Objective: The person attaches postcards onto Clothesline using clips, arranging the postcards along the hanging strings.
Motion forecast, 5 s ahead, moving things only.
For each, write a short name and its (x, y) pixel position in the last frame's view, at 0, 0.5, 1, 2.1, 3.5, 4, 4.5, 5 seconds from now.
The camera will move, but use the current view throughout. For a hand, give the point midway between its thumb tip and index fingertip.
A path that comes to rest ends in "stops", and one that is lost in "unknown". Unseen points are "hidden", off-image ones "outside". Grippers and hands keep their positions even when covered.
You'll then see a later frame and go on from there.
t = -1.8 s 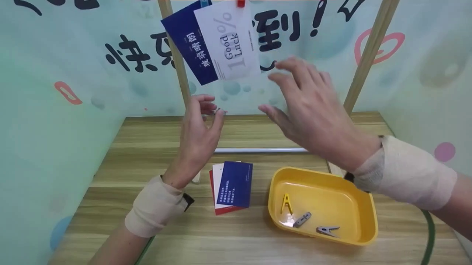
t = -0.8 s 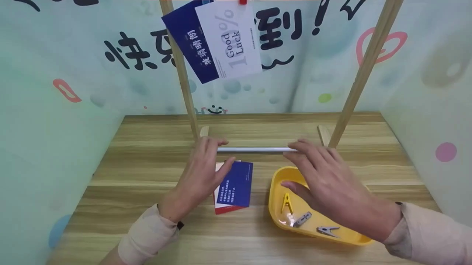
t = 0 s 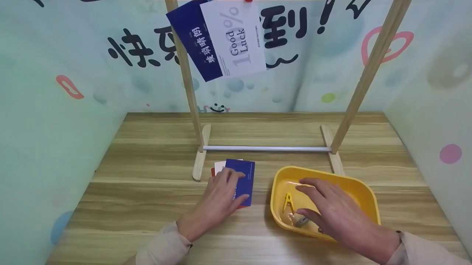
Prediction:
gray clothes clip: (302, 221) (302, 221) hidden hidden (297, 216) (299, 216) (299, 211) (301, 204)
left hand: (245, 180) (244, 192) (244, 194) (240, 196) (239, 186) (233, 190) (229, 190) (228, 187)
right hand: (294, 195) (298, 203) (295, 210) (294, 221) (293, 214) (292, 214) (293, 210) (296, 202)

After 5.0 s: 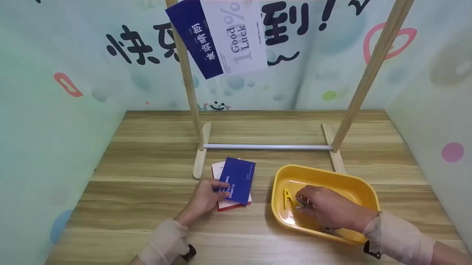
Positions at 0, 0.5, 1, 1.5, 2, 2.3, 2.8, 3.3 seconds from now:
blue postcard with small white text: (237, 180) (235, 173) (239, 156) (243, 141) (247, 132) (247, 122) (251, 110) (254, 94)
gray clothes clip: (303, 203) (307, 187) (303, 168) (304, 153) (304, 142) (301, 123) (301, 88) (292, 46)
left hand: (228, 185) (226, 179) (227, 168) (231, 155) (235, 147) (236, 139) (240, 129) (244, 115)
right hand: (297, 201) (297, 183) (297, 166) (296, 149) (296, 140) (295, 121) (297, 88) (289, 45)

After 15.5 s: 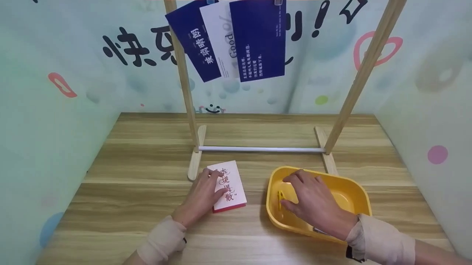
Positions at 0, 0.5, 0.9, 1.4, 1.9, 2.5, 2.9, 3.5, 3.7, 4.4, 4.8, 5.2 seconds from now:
white postcard with red characters: (227, 185) (227, 185) (227, 185) (226, 186) (221, 192) (219, 195) (216, 197) (219, 196) (219, 195) (224, 189) (228, 184) (234, 179)
yellow clothes clip: (282, 200) (282, 200) (282, 200) (282, 200) (281, 201) (283, 205) (284, 205) (284, 204) (285, 202) (294, 197) (296, 193) (299, 190)
left hand: (224, 178) (219, 176) (220, 176) (224, 177) (221, 178) (219, 180) (217, 183) (218, 179) (219, 175) (222, 167) (222, 161) (227, 157)
right hand: (282, 187) (280, 191) (280, 194) (281, 202) (288, 201) (288, 204) (287, 204) (290, 201) (290, 200) (291, 190) (292, 189) (293, 184)

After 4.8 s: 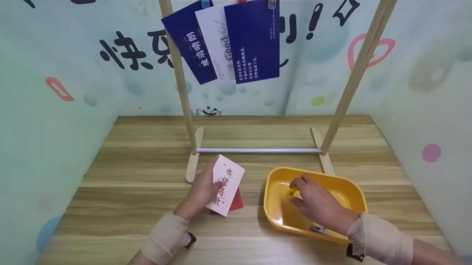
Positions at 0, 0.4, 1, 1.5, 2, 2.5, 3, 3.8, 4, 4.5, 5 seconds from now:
white postcard with red characters: (225, 185) (231, 180) (238, 173) (241, 163) (247, 150) (256, 142) (259, 134) (270, 109) (268, 102) (279, 80) (281, 66)
yellow clothes clip: (292, 193) (295, 189) (300, 177) (304, 168) (306, 154) (307, 135) (304, 122) (312, 88) (317, 73) (323, 35) (323, 10)
left hand: (220, 163) (224, 159) (232, 153) (235, 144) (239, 132) (247, 123) (249, 113) (259, 89) (258, 81) (266, 60) (269, 48)
right hand: (289, 189) (290, 184) (293, 173) (299, 163) (305, 148) (304, 128) (303, 117) (311, 82) (317, 66) (325, 25) outside

